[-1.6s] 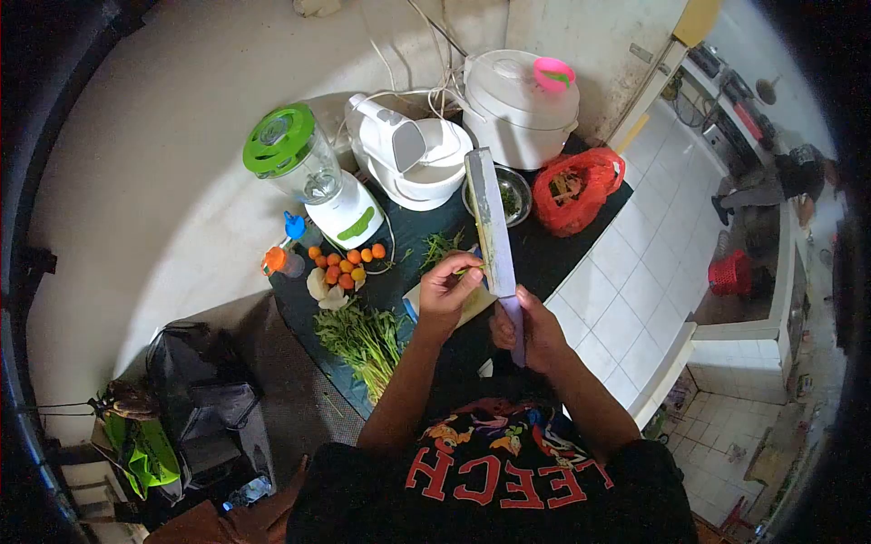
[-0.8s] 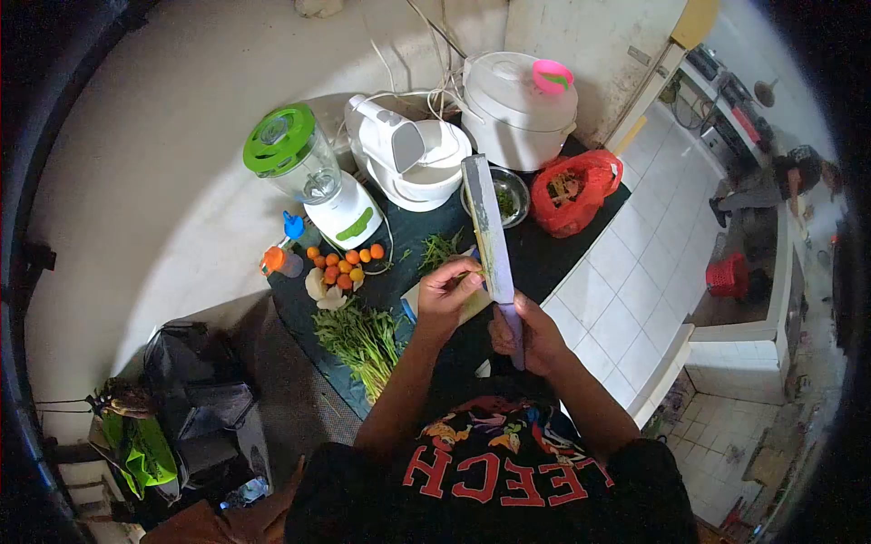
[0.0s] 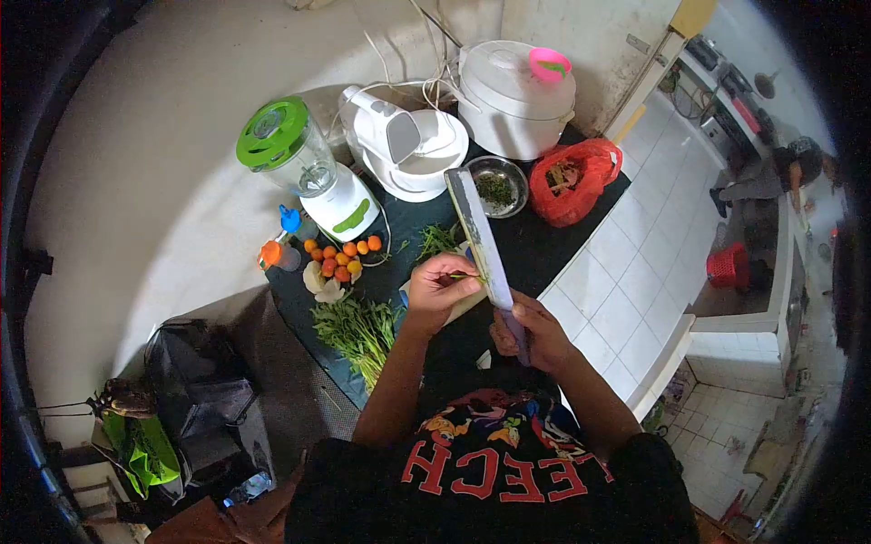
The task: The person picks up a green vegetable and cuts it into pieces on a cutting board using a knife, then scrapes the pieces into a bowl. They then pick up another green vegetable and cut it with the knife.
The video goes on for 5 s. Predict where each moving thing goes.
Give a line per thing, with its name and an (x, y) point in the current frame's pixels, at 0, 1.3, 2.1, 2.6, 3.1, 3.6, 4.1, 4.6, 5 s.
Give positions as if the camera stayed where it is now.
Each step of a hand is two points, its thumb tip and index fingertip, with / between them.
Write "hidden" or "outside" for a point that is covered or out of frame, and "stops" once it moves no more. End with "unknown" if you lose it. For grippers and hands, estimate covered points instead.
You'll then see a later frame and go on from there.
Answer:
large knife with lavender handle: (487, 262) (476, 276) (474, 277) (474, 277) (472, 276) (472, 280) (471, 276) (469, 275) (455, 276)
thin green vegetable stem: (479, 276) (473, 286) (473, 285) (472, 284) (472, 285) (471, 287) (467, 286) (468, 286) (454, 282)
left hand: (477, 282)/(469, 266) (470, 285)/(462, 245) (469, 288)/(458, 248) (464, 285)/(453, 246) (466, 285)/(453, 248) (463, 289)/(451, 251) (456, 281)/(445, 260) (461, 285)/(452, 260) (451, 283)/(447, 250)
right hand: (514, 303)/(483, 277) (508, 312)/(480, 286) (506, 313)/(479, 286) (507, 311)/(476, 293) (505, 309)/(477, 298) (504, 308)/(476, 296) (503, 305)/(475, 291) (498, 305)/(475, 284) (485, 300)/(464, 288)

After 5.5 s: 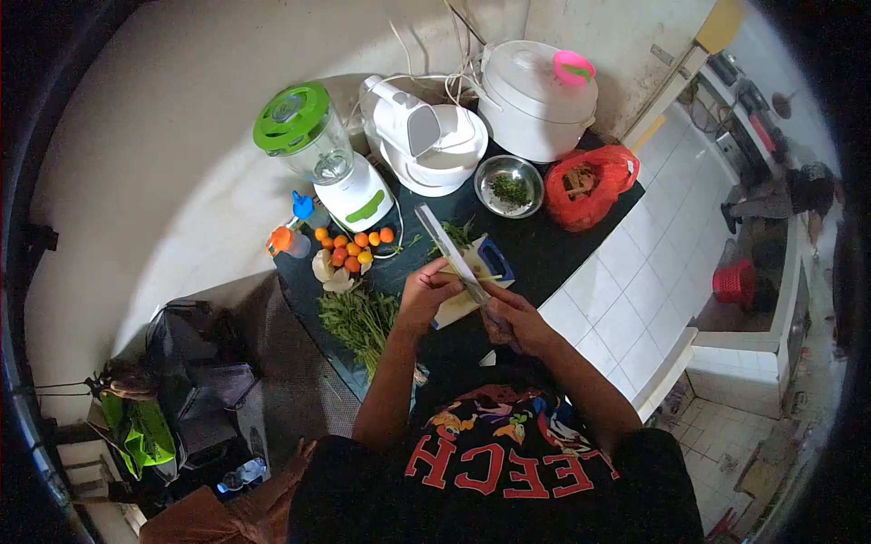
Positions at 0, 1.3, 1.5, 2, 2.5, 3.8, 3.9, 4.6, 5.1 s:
large knife with lavender handle: (461, 271) (474, 304) (467, 309) (480, 293) (479, 303) (480, 301) (479, 301) (475, 302) (475, 294)
thin green vegetable stem: (460, 279) (431, 251) (422, 252) (448, 285) (459, 280) stops
left hand: (461, 284)/(459, 249) (428, 250)/(424, 246) (416, 250)/(413, 248) (443, 287)/(442, 281) (453, 283)/(455, 277) stops
right hand: (490, 298)/(472, 279) (495, 323)/(493, 316) (489, 327)/(487, 322) (496, 320)/(493, 316) (498, 326)/(499, 319) (496, 327)/(496, 315) (495, 328)/(495, 316) (488, 320)/(488, 307) (487, 314)/(487, 301)

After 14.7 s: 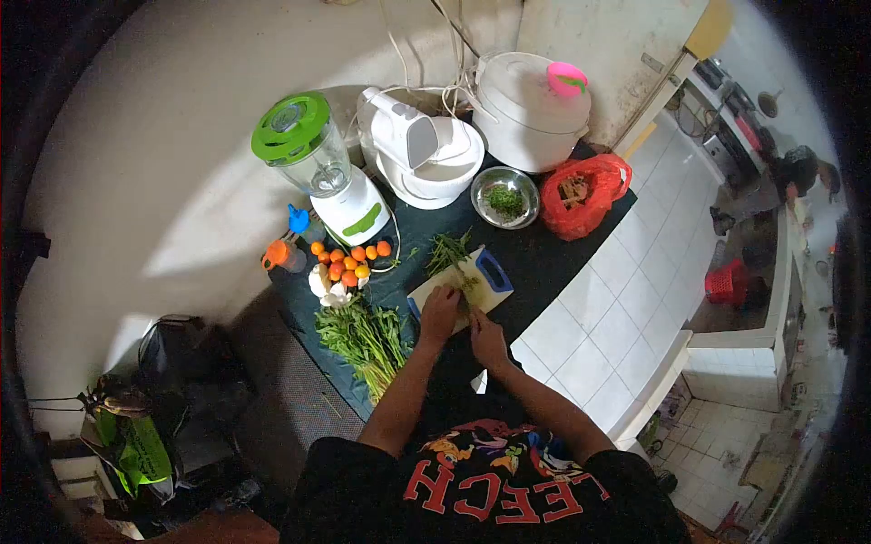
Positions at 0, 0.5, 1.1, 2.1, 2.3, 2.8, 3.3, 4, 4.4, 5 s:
large knife with lavender handle: (465, 296) (466, 301) (466, 301) (464, 304) (467, 297) (471, 310) (472, 308) (488, 308) (482, 313) (477, 311)
thin green vegetable stem: hidden hidden hidden hidden hidden hidden (447, 256) (446, 270) (459, 289) (462, 293)
left hand: (454, 298)/(456, 289) (453, 298)/(455, 290) (451, 293)/(452, 287) (450, 290)/(450, 286) (451, 289)/(453, 283) (436, 263)/(436, 260) (444, 256)/(442, 255) (445, 272)/(442, 269) (455, 292)/(455, 288) (455, 298)/(459, 290)
right hand: (473, 316)/(473, 306) (470, 315)/(471, 300) (471, 315)/(472, 307) (468, 319)/(470, 308) (471, 316)/(471, 304) (487, 335)/(487, 322) (490, 336)/(489, 327) (499, 329)/(498, 317) (495, 336)/(495, 325) (489, 335)/(489, 324)

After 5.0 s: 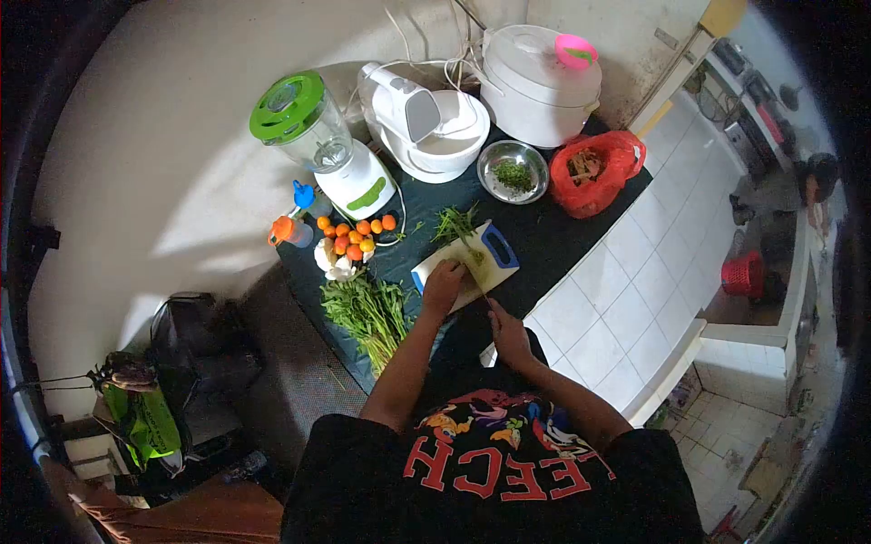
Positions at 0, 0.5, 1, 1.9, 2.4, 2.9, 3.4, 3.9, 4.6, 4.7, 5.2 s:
right hand: (491, 312)/(492, 301) (493, 313)/(493, 302) (485, 301)/(485, 287) (479, 299)/(482, 288) stops

